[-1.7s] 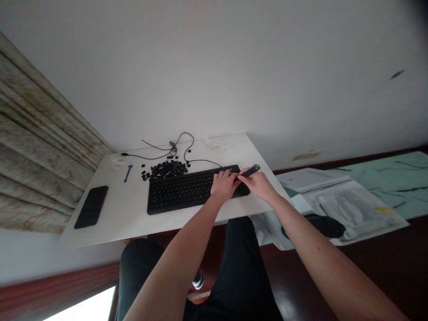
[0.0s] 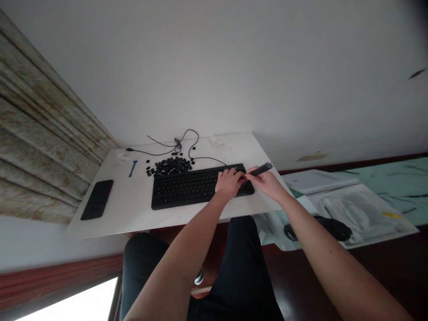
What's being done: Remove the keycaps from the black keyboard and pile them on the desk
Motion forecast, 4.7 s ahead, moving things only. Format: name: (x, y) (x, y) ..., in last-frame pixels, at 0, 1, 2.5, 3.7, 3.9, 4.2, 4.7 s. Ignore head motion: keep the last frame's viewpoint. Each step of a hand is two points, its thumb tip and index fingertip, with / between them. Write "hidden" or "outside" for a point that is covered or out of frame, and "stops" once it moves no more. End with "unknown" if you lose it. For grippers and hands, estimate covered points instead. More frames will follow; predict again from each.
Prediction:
black keycap puller: (258, 171) (260, 175) (270, 171) (230, 164) (188, 174) (172, 178) (164, 181)
left hand: (244, 181)/(242, 177) (245, 181)/(243, 178) (165, 167)/(167, 168) (148, 196)/(153, 194) (147, 197)/(152, 194) (148, 197)/(153, 195) (151, 199)/(155, 193)
right hand: (246, 175)/(245, 176) (249, 177)/(248, 177) (258, 167)/(257, 171) (215, 163)/(221, 163) (177, 176)/(181, 176) (166, 184)/(167, 179) (158, 190)/(159, 188)

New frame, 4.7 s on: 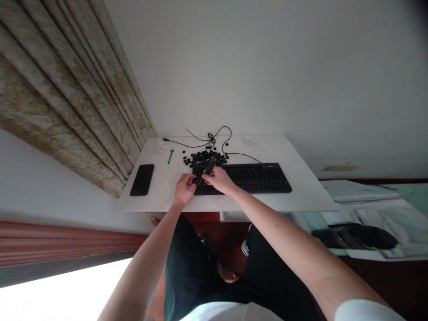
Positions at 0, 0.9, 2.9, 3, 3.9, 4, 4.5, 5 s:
black keycap puller: (208, 169) (206, 171) hidden (308, 175) (307, 174) (308, 175) (265, 164) (212, 170)
left hand: (193, 185)/(197, 179) (199, 184)/(202, 183) (190, 174)/(191, 171) (192, 169)/(193, 167) (192, 180)/(198, 175) (193, 183)/(198, 178) (196, 185)/(201, 179) (199, 187)/(203, 178)

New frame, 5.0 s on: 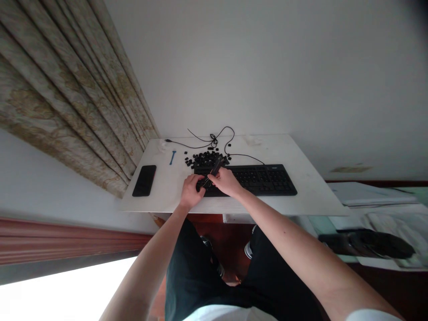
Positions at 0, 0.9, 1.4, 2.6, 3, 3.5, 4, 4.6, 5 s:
black keycap puller: (213, 171) (211, 172) (212, 181) (298, 173) (299, 173) (300, 172) (222, 171) (217, 172) (218, 179)
left hand: (200, 188)/(204, 180) (206, 187)/(208, 184) (207, 187)/(209, 184) (201, 167)/(204, 165) (200, 163)/(203, 158) (204, 188)/(210, 180) (207, 189)/(211, 181) (210, 187)/(212, 184) (211, 186)/(213, 185)
right hand: (209, 177)/(210, 178) (207, 180)/(206, 179) (207, 187)/(204, 186) (286, 170)/(287, 171) (287, 170)/(287, 171) (285, 170)/(285, 171) (215, 176)/(218, 179) (212, 179)/(212, 178) (212, 185)/(210, 184)

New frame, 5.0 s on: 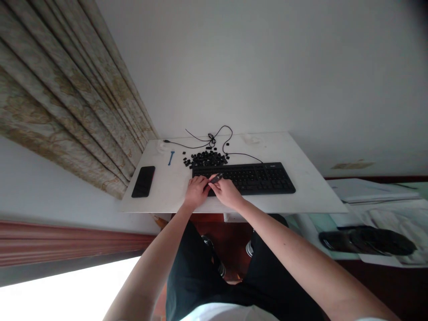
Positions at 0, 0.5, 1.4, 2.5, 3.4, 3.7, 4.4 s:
black keycap puller: (215, 179) (253, 172) (275, 173) (221, 171) (226, 182) (272, 172) (271, 173)
left hand: (209, 186)/(211, 184) (205, 182)/(208, 180) (201, 164)/(205, 161) (214, 189)/(214, 182) (213, 185)/(213, 185) (210, 183)/(212, 182) (205, 162)/(206, 156)
right hand: (209, 185)/(207, 184) (243, 173)/(241, 171) (264, 172)/(265, 169) (216, 177)/(218, 179) (219, 185)/(218, 183) (261, 171)/(261, 169) (264, 173)/(263, 170)

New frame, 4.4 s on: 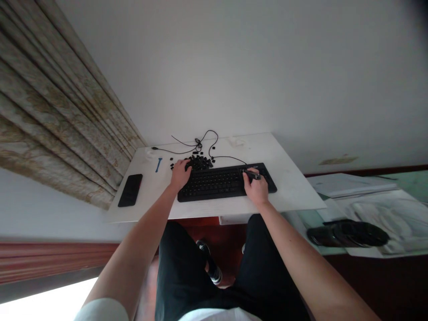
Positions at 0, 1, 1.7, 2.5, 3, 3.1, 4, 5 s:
black keycap puller: (252, 174) (212, 172) (208, 183) (259, 179) (258, 174) (259, 174) (216, 173) (225, 184)
left hand: (190, 167)/(191, 161) (201, 193)/(202, 185) (203, 191)/(203, 188) (196, 185)/(198, 180) (197, 172)/(198, 166) (201, 179)/(203, 175) (206, 192)/(206, 183) (207, 189)/(207, 190)
right hand: (245, 174)/(245, 171) (205, 178)/(207, 180) (202, 189)/(200, 188) (251, 176)/(252, 173) (252, 175)/(252, 171) (252, 175)/(252, 171) (210, 177)/(211, 179) (216, 186)/(215, 185)

